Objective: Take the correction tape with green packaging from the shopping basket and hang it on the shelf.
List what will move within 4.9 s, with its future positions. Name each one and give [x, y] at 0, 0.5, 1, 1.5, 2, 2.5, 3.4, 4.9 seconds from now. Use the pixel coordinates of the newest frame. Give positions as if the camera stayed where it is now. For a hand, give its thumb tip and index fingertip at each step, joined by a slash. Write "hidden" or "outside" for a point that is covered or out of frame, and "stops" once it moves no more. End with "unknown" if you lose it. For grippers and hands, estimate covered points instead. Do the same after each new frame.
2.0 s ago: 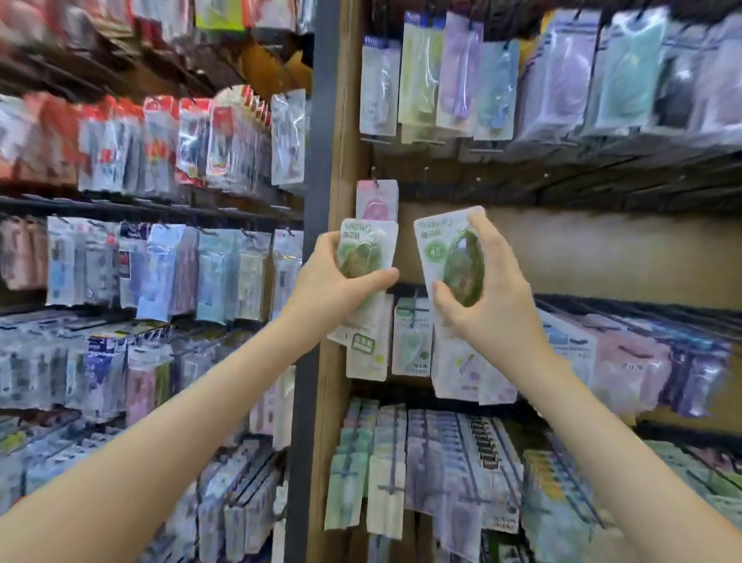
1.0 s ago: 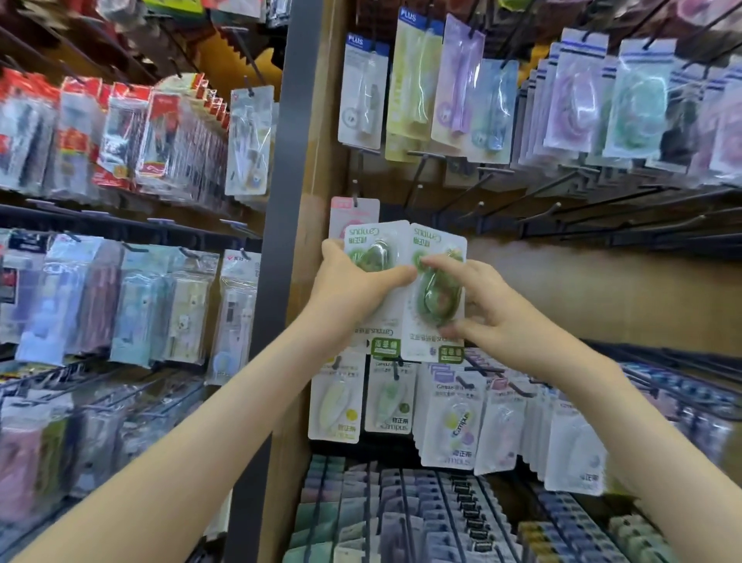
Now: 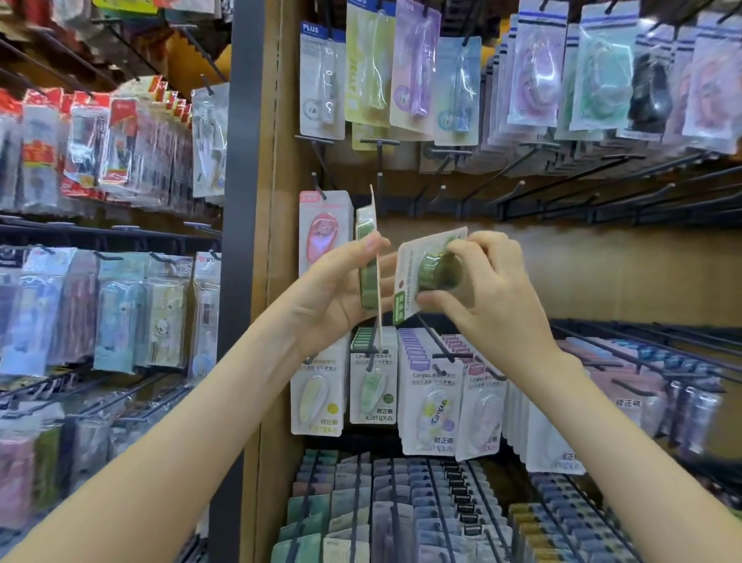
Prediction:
green correction tape pack: [431, 274] [426, 242] [393, 222] [384, 236] [366, 238] [357, 230] [357, 230] hidden
green correction tape pack: [370, 267] [336, 268] [289, 241] [243, 218] [239, 234] [401, 267] [382, 220] hidden
left hand: [402, 240]/[398, 249] [364, 232]/[331, 240] [334, 228]/[277, 204] [291, 210]/[220, 171] [290, 246]/[236, 181] [420, 289]/[402, 218] [285, 247]/[280, 196] outside
right hand: [423, 289]/[449, 250] [428, 259]/[416, 216] [386, 210]/[397, 170] [369, 223]/[388, 196] [362, 213]/[377, 187] [425, 249]/[448, 188] [372, 211]/[386, 164] outside

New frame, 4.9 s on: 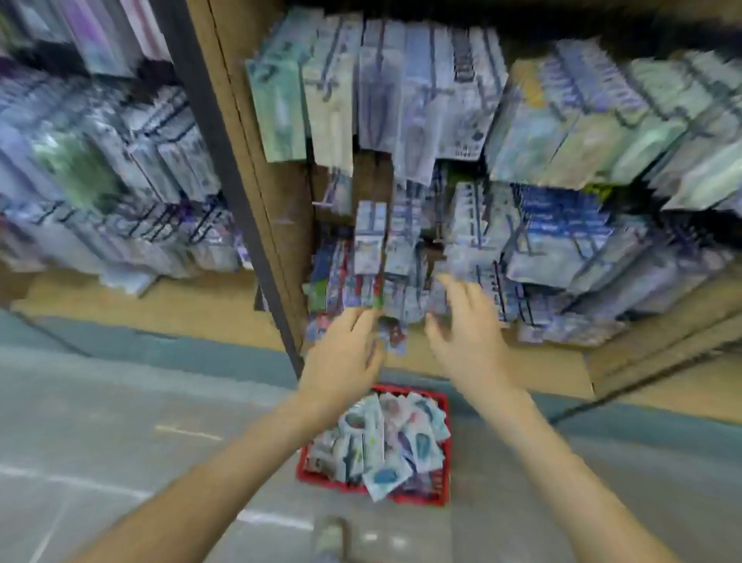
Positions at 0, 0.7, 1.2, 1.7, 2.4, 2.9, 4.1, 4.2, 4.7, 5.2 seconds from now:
green correction tape pack: hidden hidden [357, 419] [356, 412] [390, 267] hidden hidden hidden hidden hidden
green correction tape pack: hidden [362, 416] [319, 428] [317, 399] [305, 259] [314, 96] hidden hidden hidden hidden
left hand: [377, 341]/[377, 315] [350, 437]/[367, 407] [329, 443]/[306, 426] [338, 413]/[328, 404] [352, 281]/[380, 235] [416, 106]/[390, 80] unknown
right hand: [428, 316]/[436, 275] [379, 425]/[380, 400] [361, 427]/[354, 395] [393, 415]/[351, 390] [415, 281]/[377, 204] [405, 108]/outside unknown

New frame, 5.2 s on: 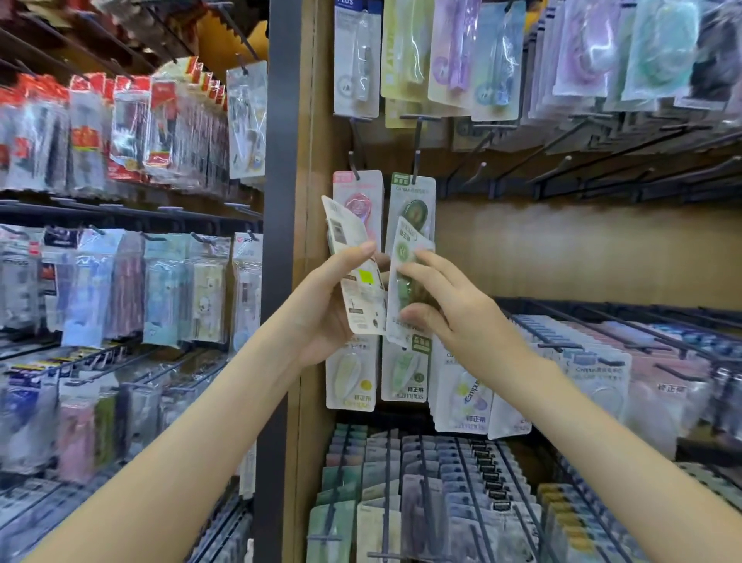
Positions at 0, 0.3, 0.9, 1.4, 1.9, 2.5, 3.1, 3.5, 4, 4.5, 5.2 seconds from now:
green correction tape pack: [408, 284] [405, 290] [397, 211] [406, 201] [408, 200] [404, 209] [374, 180] [374, 180] [374, 180] [374, 180] hidden
green correction tape pack: [355, 267] [353, 261] [320, 237] [314, 225] [316, 226] [314, 218] [378, 239] [426, 277] [418, 250] [415, 196] [401, 216]
left hand: [374, 248]/[401, 257] [380, 248]/[395, 254] [364, 243]/[365, 223] [358, 245]/[350, 218] [367, 240]/[346, 215] [356, 237]/[333, 209] [402, 272]/[370, 192] [420, 312]/[413, 236] [377, 225]/[389, 218] [319, 223]/[318, 186] [320, 241]/[324, 211]
right hand: [405, 304]/[400, 262] [428, 295]/[411, 261] [409, 235]/[397, 184] [406, 194]/[419, 148] [398, 197]/[421, 144] [390, 215]/[424, 175] [386, 257]/[385, 173] [438, 312]/[424, 241] [410, 291]/[415, 214] [397, 201]/[420, 141] [397, 241]/[419, 190]

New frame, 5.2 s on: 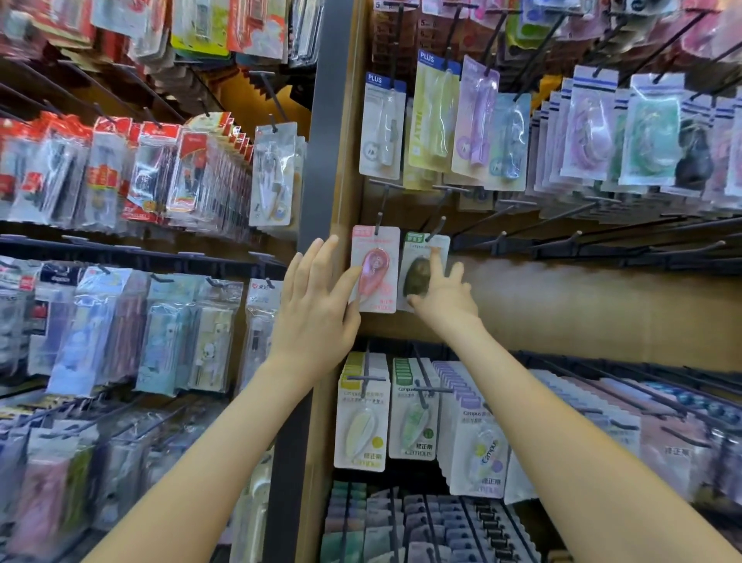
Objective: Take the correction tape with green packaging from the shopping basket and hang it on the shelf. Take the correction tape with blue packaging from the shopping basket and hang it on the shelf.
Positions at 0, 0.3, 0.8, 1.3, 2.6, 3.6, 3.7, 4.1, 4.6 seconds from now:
blue correction tape pack: hidden hidden hidden hidden outside outside outside [353, 485] [358, 352]
pink correction tape pack: hidden hidden outside outside outside outside outside [479, 510] [415, 387]
left hand: [349, 296]/[352, 266] [417, 431]/[402, 385] outside unknown
right hand: [413, 295]/[435, 247] [464, 410]/[469, 348] outside unknown

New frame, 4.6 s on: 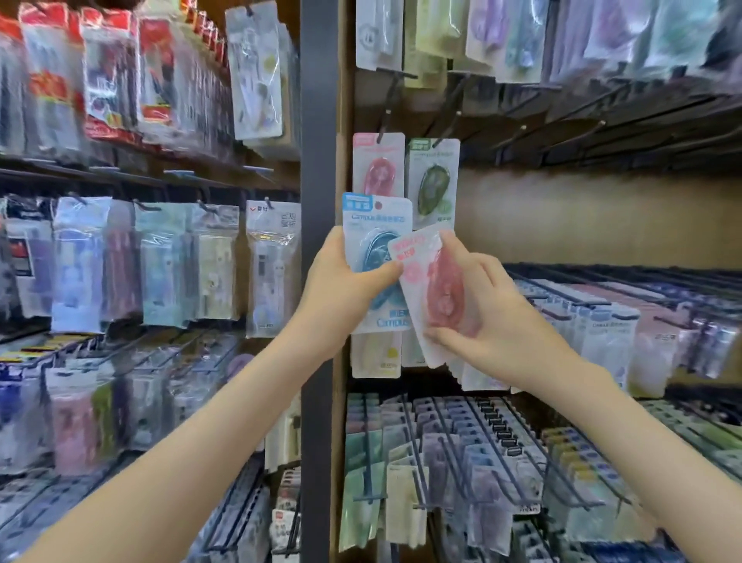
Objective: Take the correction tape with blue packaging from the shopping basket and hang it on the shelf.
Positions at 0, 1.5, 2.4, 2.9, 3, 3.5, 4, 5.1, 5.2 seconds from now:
blue correction tape pack: [378, 261] [260, 149] [287, 207] [484, 204] [505, 199] [527, 174] [524, 179] [474, 188] [474, 188]
pink correction tape pack: [439, 290] [401, 165] [378, 180] [380, 174] stops
left hand: [398, 264]/[379, 235] [277, 141]/[253, 108] [295, 200]/[279, 172] [495, 226]/[495, 170] [520, 231]/[513, 177] [423, 198]/[410, 142] [423, 205]/[416, 152] [503, 286]/[479, 241] [554, 375]/[518, 327]
right hand: [425, 331]/[445, 232] [397, 142]/[404, 100] [374, 163]/[393, 126] [471, 202]/[489, 131] [493, 194]/[510, 126] [513, 159]/[537, 114] [514, 159]/[532, 123] [565, 268]/[563, 225] [609, 366]/[596, 322]

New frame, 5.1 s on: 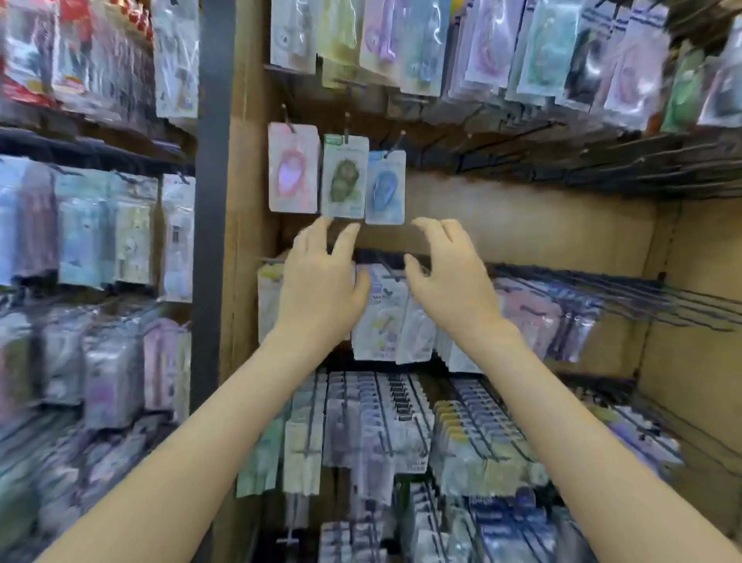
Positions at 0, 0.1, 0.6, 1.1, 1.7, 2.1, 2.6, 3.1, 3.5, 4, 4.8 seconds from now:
blue correction tape pack: hidden hidden outside outside outside outside outside [368, 540] [281, 272] [296, 185] [313, 178]
blue correction tape pack: hidden hidden outside outside outside outside outside [413, 534] [397, 249] [401, 176] [402, 174]
left hand: [360, 266]/[347, 227] [380, 338]/[363, 300] outside outside outside outside outside [381, 535]/[374, 488] [294, 267]/[290, 241] [310, 183]/[308, 159] [326, 170]/[318, 150]
right hand: [409, 254]/[414, 219] [422, 333]/[420, 298] outside outside outside outside outside outside/[406, 452] [362, 269]/[397, 184] [369, 185]/[403, 125] [374, 182]/[402, 128]

